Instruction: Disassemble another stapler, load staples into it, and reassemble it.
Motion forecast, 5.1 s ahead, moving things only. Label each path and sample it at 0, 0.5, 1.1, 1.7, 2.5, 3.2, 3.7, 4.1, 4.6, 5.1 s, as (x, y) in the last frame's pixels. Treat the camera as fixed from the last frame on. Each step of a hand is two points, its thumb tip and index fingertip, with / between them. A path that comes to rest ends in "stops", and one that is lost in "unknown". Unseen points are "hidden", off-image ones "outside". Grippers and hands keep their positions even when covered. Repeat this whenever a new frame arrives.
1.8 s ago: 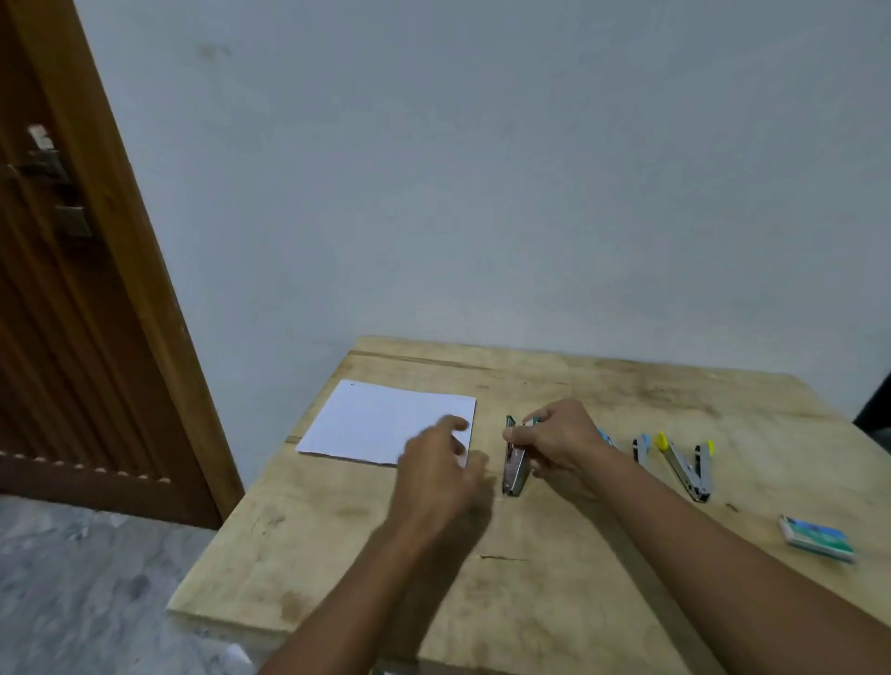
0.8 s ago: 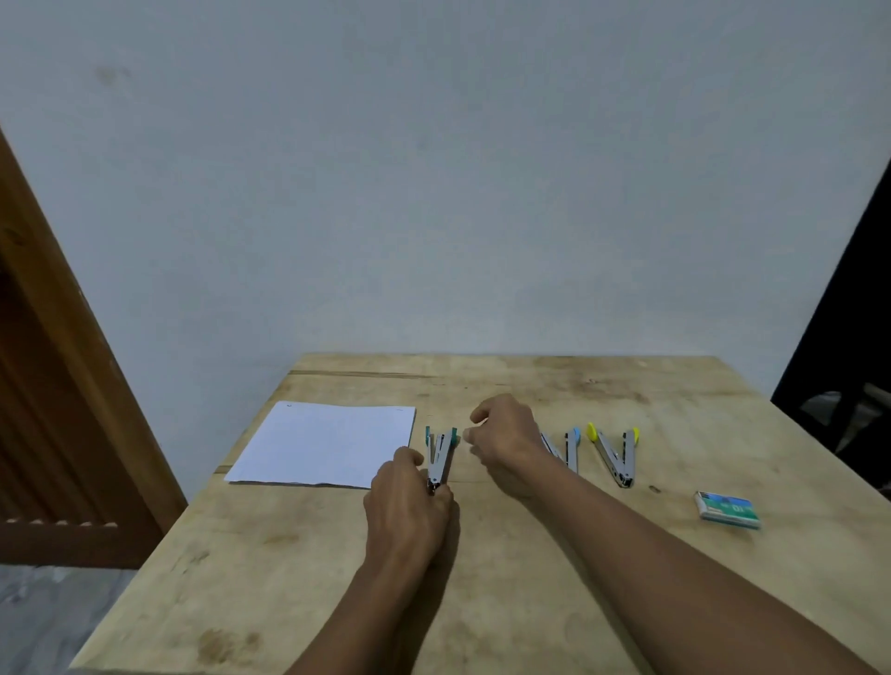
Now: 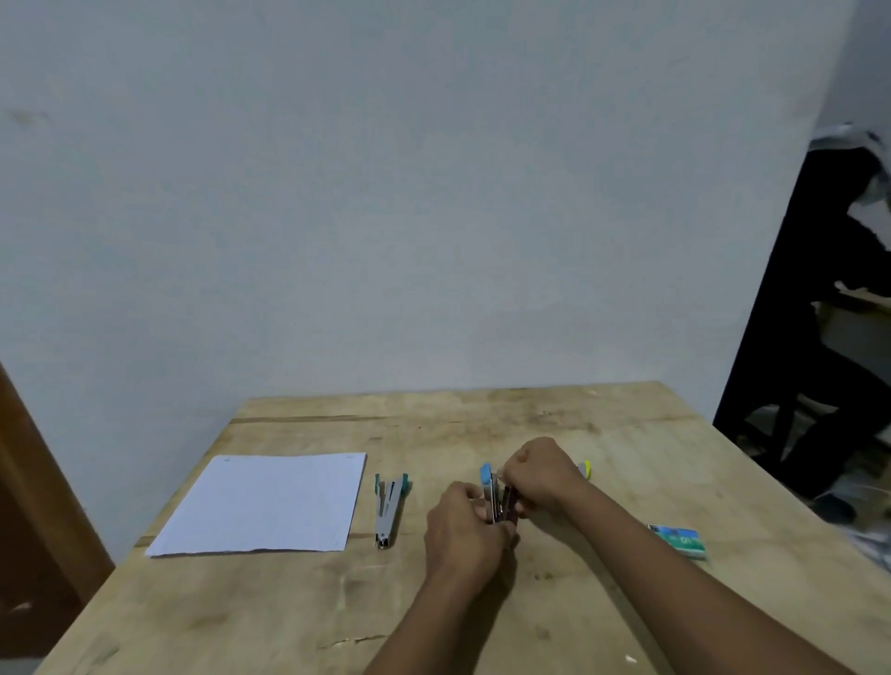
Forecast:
blue-tipped stapler: (498, 497) (489, 458) (505, 481) (504, 486) (505, 498) (488, 490) (503, 489) (508, 488) (509, 482) (508, 431)
left hand: (511, 525)/(481, 490) (458, 440)/(465, 451) (445, 431)/(465, 438) (435, 422)/(454, 437) (435, 440)/(454, 450) (461, 456)/(454, 461) (467, 438)/(468, 454) (456, 434)/(464, 418) (463, 462)/(462, 435) (444, 442)/(457, 432)
right hand: (517, 479)/(515, 487) (548, 445)/(540, 454) (523, 513)/(473, 435) (504, 513)/(451, 419) (510, 518)/(494, 457) (491, 487)/(479, 449) (502, 478)/(502, 481) (493, 474)/(497, 481) (493, 480)/(491, 479) (504, 452)/(498, 427)

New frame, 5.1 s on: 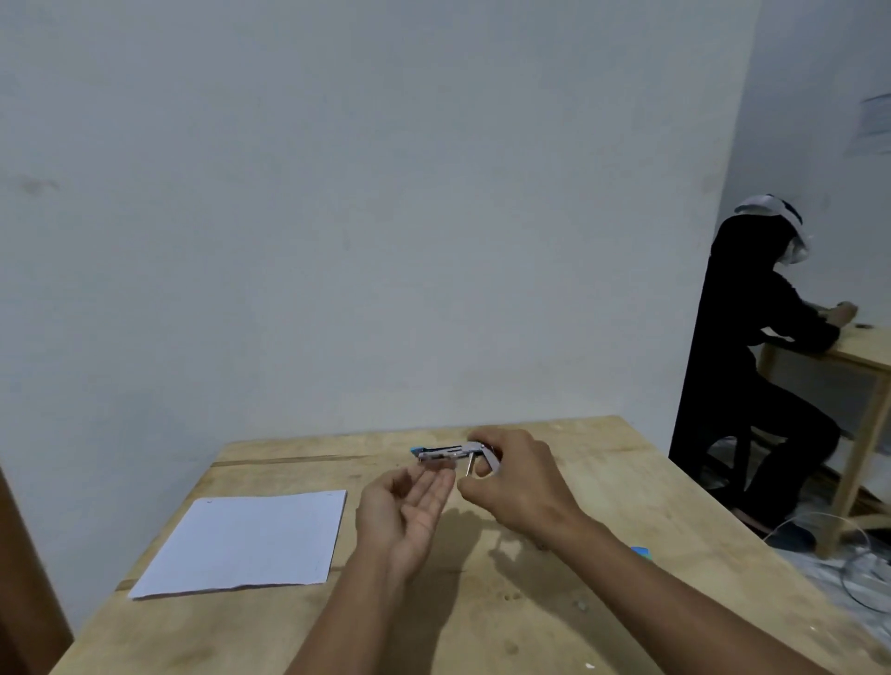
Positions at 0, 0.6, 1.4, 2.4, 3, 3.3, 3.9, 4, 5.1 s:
blue-tipped stapler: (468, 451) (505, 427) (597, 493) (477, 569) (504, 592) (489, 585) stops
blue-green staple box: (639, 553) (639, 553) (639, 553) (639, 553) (639, 553) (624, 559) (651, 566) (649, 564) (643, 567)
left hand: (418, 471)/(429, 461) (452, 514)/(469, 487) (536, 570)/(545, 553) (459, 550)/(477, 551) (492, 567)/(493, 546) (543, 539)/(547, 522) (624, 570)/(612, 558) (626, 573)/(615, 553) (599, 556)/(580, 554)
right hand: (470, 476)/(465, 454) (500, 446)/(495, 421) (556, 489)/(560, 493) (504, 532)/(490, 500) (520, 570)/(517, 547) (627, 555)/(620, 538) (640, 564)/(636, 552) (636, 566)/(635, 553) (630, 561)/(627, 566)

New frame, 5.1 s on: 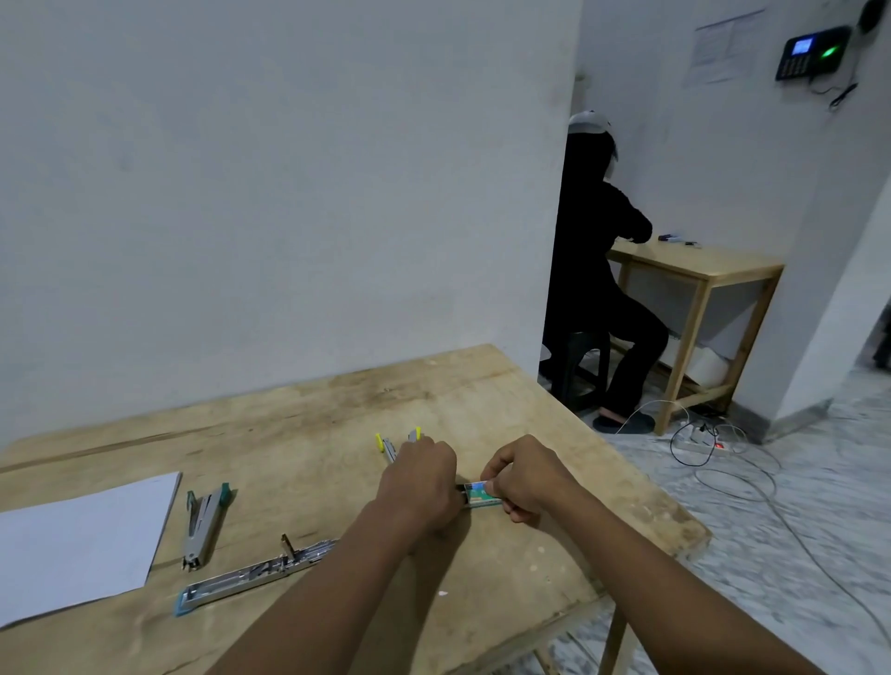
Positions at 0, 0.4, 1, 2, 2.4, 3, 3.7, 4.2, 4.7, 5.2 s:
blue-tipped stapler: (280, 566) (280, 566) (280, 566) (231, 587) (231, 585) (234, 585) (245, 581) (239, 586) (252, 581) (259, 577)
blue-green staple box: (482, 494) (476, 494) (438, 508) stops
strip of staples: hidden hidden (402, 450) (315, 547) (315, 546) (314, 549) hidden hidden hidden hidden
left hand: (459, 485)/(442, 487) (456, 461)/(445, 471) (396, 464)/(393, 453) (299, 563)/(295, 550) (301, 560)/(287, 565) (303, 562)/(291, 567) (303, 560)/(297, 561) (304, 557)/(304, 548) stops
right hand: (489, 483)/(486, 488) (489, 478)/(487, 483) (415, 470)/(408, 459) (325, 540)/(317, 542) (326, 543)/(320, 539) (342, 519)/(312, 538) (339, 514)/(324, 519) (286, 529)/(293, 538) (322, 529)/(333, 544) (330, 523)/(328, 524)

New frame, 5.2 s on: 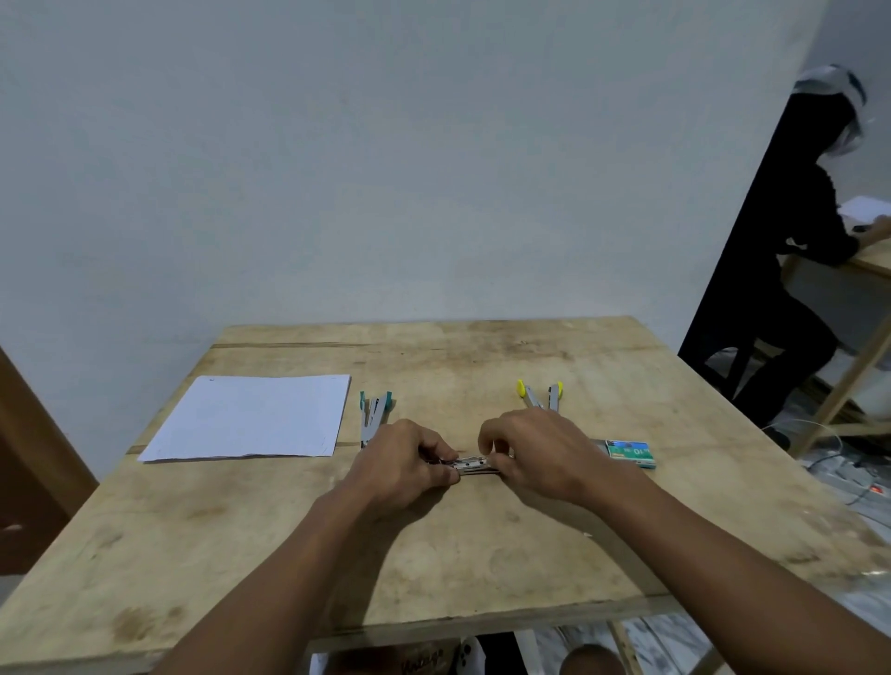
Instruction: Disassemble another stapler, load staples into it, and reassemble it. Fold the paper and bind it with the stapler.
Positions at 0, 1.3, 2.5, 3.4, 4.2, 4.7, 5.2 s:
blue-tipped stapler: (465, 466) (500, 460) (414, 402) (287, 366) (402, 303) (417, 315) (395, 291)
white paper: (252, 416) (252, 416) (252, 416) (243, 403) (301, 317) (282, 317) (253, 280)
left hand: (460, 469)/(462, 459) (485, 464)/(489, 452) (404, 408)/(436, 425) (228, 433)/(213, 377) (242, 340)/(266, 320) (216, 318)/(240, 313) (209, 287)/(257, 309)
right hand: (487, 446)/(483, 446) (522, 466)/(510, 414) (402, 376)/(404, 396) (286, 382)/(297, 374) (360, 317)/(362, 314) (362, 267)/(367, 317) (340, 294)/(358, 296)

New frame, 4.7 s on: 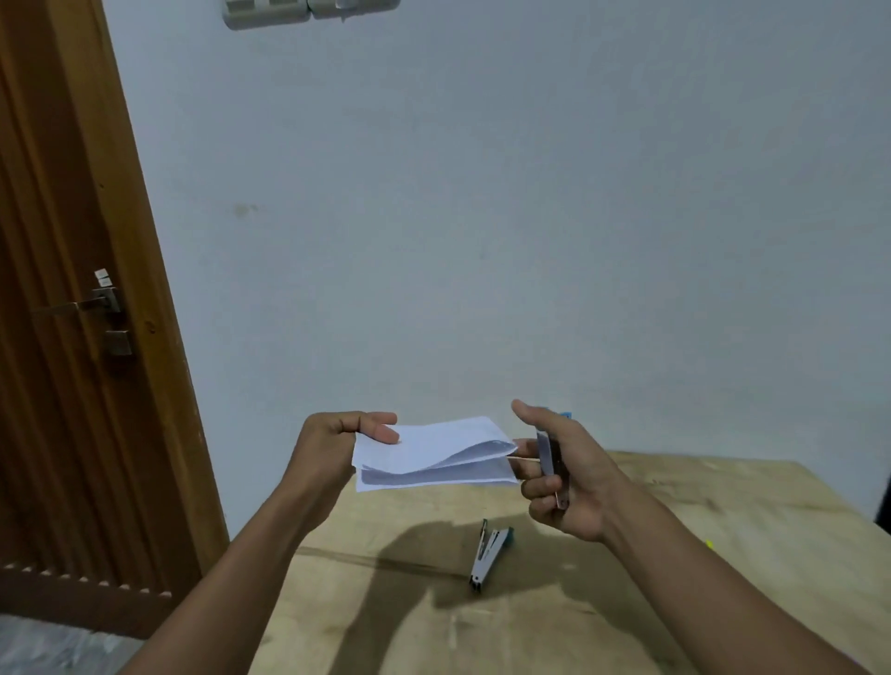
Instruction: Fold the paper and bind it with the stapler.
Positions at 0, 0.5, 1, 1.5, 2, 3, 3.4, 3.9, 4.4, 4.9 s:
blue-tipped stapler: (553, 461) (528, 432) (508, 462) (488, 487) (497, 461) (509, 482) (534, 470) (454, 473) (412, 528) (406, 524)
white paper: (433, 452) (416, 420) (397, 402) (394, 401) (390, 400) (421, 402) (398, 406) (368, 466) (362, 522) (367, 520)
left hand: (377, 445)/(400, 445) (382, 423)/(411, 441) (416, 430)/(405, 409) (414, 426)/(403, 407) (412, 423)/(405, 410) (436, 426)/(434, 407) (413, 429)/(410, 411) (336, 473)/(331, 478) (311, 523)/(308, 505) (318, 521)/(325, 513)
right hand: (503, 411)/(505, 458) (478, 431)/(495, 434) (484, 474)/(478, 469) (471, 495)/(457, 488) (478, 484)/(507, 459) (473, 427)/(468, 463) (473, 433)/(490, 456) (420, 502)/(432, 488) (412, 540)/(423, 531) (408, 537)/(420, 534)

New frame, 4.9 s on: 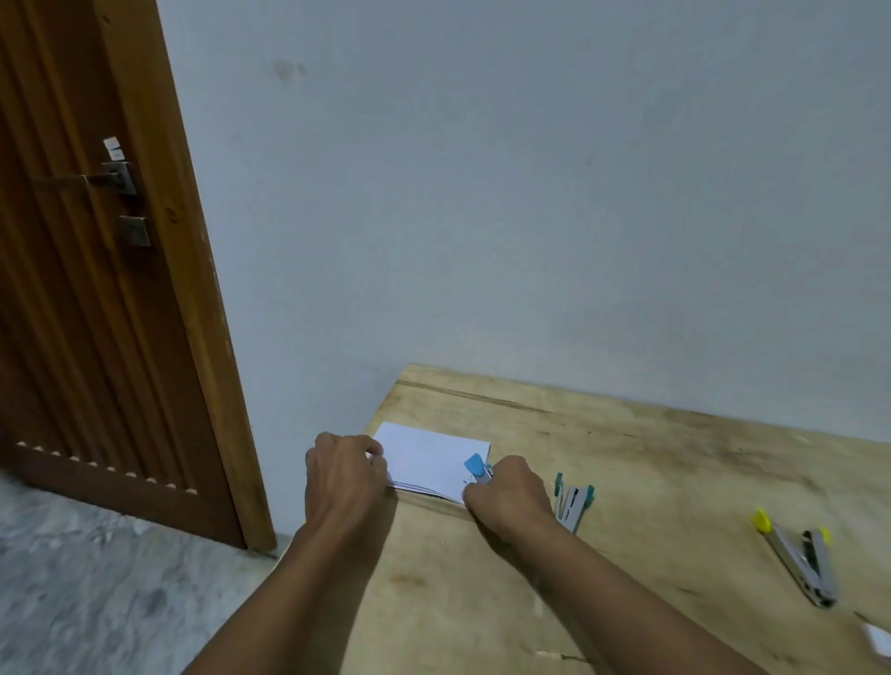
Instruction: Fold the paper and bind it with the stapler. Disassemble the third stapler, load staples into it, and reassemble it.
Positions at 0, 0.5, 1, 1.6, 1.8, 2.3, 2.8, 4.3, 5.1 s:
blue-tipped stapler: (479, 472) (621, 475) (658, 542) (657, 535) stops
yellow-tipped stapler: (799, 560) (799, 560) (799, 560) (799, 560) (808, 566) (818, 562) (838, 532) (837, 575) (810, 556)
left hand: (373, 455)/(379, 447) (642, 552)/(610, 493) (661, 570)/(669, 562) (732, 566)/(729, 528) (824, 580)/(809, 579) (796, 540)/(769, 527) (753, 459)/(760, 466) (732, 454)/(728, 465) (690, 463)/(691, 460)
right hand: (475, 484)/(489, 482) (614, 471)/(617, 465) (634, 522)/(663, 536) (817, 503)/(806, 494) (824, 526)/(833, 552) (824, 513)/(821, 501) (855, 560)/(858, 529) (792, 543)/(796, 505) (766, 515)/(774, 485)

